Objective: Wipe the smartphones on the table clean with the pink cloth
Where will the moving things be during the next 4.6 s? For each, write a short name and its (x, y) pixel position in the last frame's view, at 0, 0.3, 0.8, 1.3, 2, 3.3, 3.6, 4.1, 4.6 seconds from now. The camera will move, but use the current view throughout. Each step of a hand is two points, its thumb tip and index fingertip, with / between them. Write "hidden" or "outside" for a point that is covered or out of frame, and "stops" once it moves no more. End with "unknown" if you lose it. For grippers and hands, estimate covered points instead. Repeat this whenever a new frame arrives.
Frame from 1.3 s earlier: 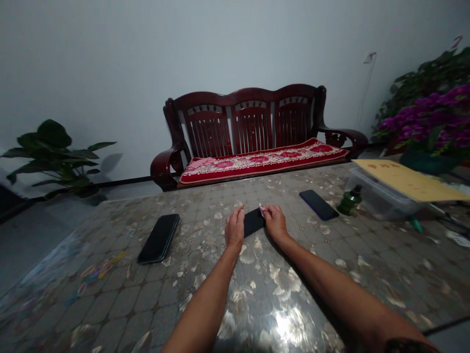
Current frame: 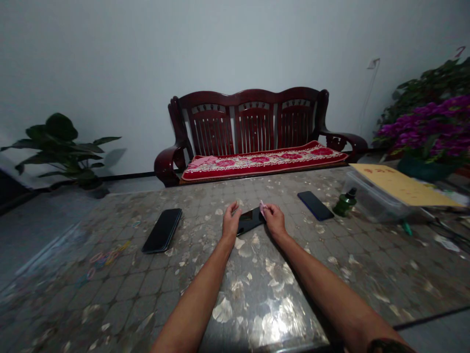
small pink cloth: (262, 208) (266, 206) (255, 209) (256, 209) (247, 214) (248, 209) (236, 216) (234, 215) (231, 223)
left hand: (241, 211)/(239, 204) (238, 231)/(233, 215) (241, 238)/(231, 218) (242, 237)/(232, 220) (242, 238)/(232, 220) (241, 237)/(230, 220) stops
right hand: (264, 208)/(261, 209) (267, 205)/(264, 206) (259, 213)/(256, 215) (259, 213)/(257, 214) (251, 215)/(249, 218) (252, 212)/(250, 215) (240, 217)/(239, 221) (238, 217)/(236, 220) (236, 223)/(232, 226)

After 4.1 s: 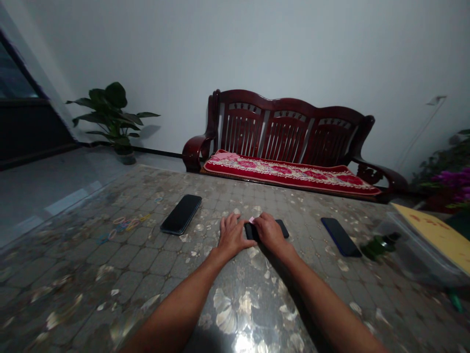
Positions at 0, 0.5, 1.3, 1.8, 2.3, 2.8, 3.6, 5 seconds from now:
small pink cloth: (252, 220) (248, 227) (251, 232) (257, 232) (263, 231) (279, 228) (283, 229) (278, 218)
right hand: (256, 223)/(252, 225) (254, 228)/(247, 230) (257, 235)/(251, 236) (262, 237)/(255, 234) (267, 238)/(260, 235) (284, 235)/(276, 230) (288, 234)/(281, 232) (281, 221)/(277, 222)

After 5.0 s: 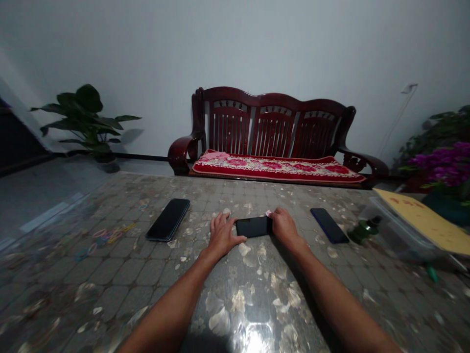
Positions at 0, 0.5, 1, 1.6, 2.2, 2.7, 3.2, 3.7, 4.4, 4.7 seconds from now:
small pink cloth: (269, 213) (262, 214) (254, 215) (241, 221) (251, 226) (256, 228) (256, 228) (254, 226) (264, 217) (262, 214)
right hand: (271, 217)/(267, 218) (266, 218)/(261, 219) (258, 220)/(254, 220) (247, 224)/(242, 225) (255, 230)/(249, 230) (261, 233)/(253, 229) (261, 233)/(254, 230) (260, 233)/(252, 229) (269, 222)/(263, 221) (265, 219)/(261, 219)

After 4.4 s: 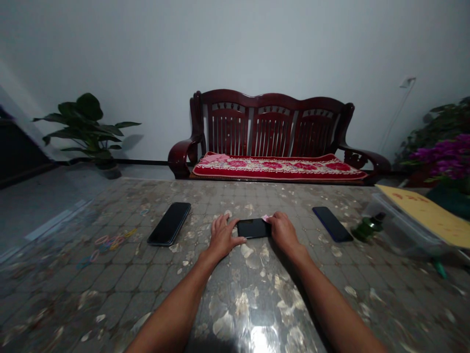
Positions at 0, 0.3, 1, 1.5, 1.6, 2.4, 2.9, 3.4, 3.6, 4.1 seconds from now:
small pink cloth: (266, 218) (263, 215) (263, 220) (267, 221) (272, 220) (279, 214) (269, 216) (275, 214) (266, 217) (260, 220)
left hand: (242, 240)/(238, 221) (242, 240)/(238, 221) (242, 240)/(238, 221) (242, 239)/(238, 221) (241, 239)/(239, 221) (243, 229)/(240, 223) (241, 226)/(242, 226) stops
right hand: (271, 223)/(265, 222) (267, 220)/(262, 220) (267, 223)/(261, 223) (273, 226)/(265, 224) (277, 225)/(270, 224) (284, 221)/(276, 218) (276, 222)/(266, 216) (278, 221)/(269, 215) (272, 224)/(262, 216) (266, 228)/(254, 220)

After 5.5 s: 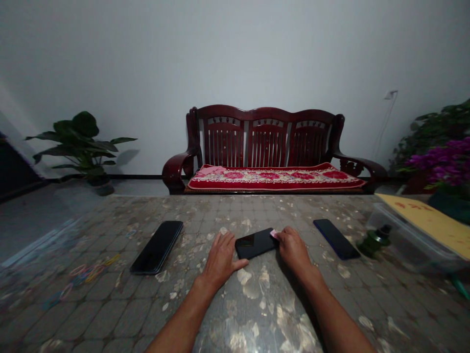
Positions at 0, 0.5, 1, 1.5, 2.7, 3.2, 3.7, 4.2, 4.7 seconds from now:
small pink cloth: (274, 233) (270, 228) (270, 233) (271, 231) (276, 234) (275, 235) (263, 236) (239, 236) (262, 238)
right hand: (280, 238)/(273, 241) (276, 232)/(270, 236) (277, 237)/(269, 239) (279, 234)/(270, 235) (284, 240)/(274, 239) (284, 242)/(275, 241) (268, 239)/(262, 242) (240, 238)/(239, 242) (266, 243)/(261, 244)

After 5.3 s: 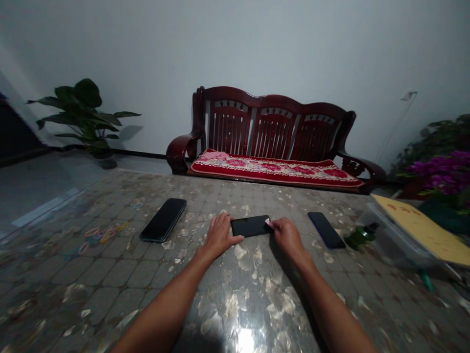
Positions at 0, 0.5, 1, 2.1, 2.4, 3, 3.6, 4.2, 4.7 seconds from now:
small pink cloth: (269, 223) (266, 213) hidden (260, 215) (260, 222) (260, 226) (256, 219) (253, 217) (251, 218)
left hand: (240, 238)/(235, 221) (246, 246)/(236, 231) (248, 250)/(243, 245) (254, 250)/(253, 253) stops
right hand: (274, 226)/(267, 226) (267, 215)/(262, 213) unknown

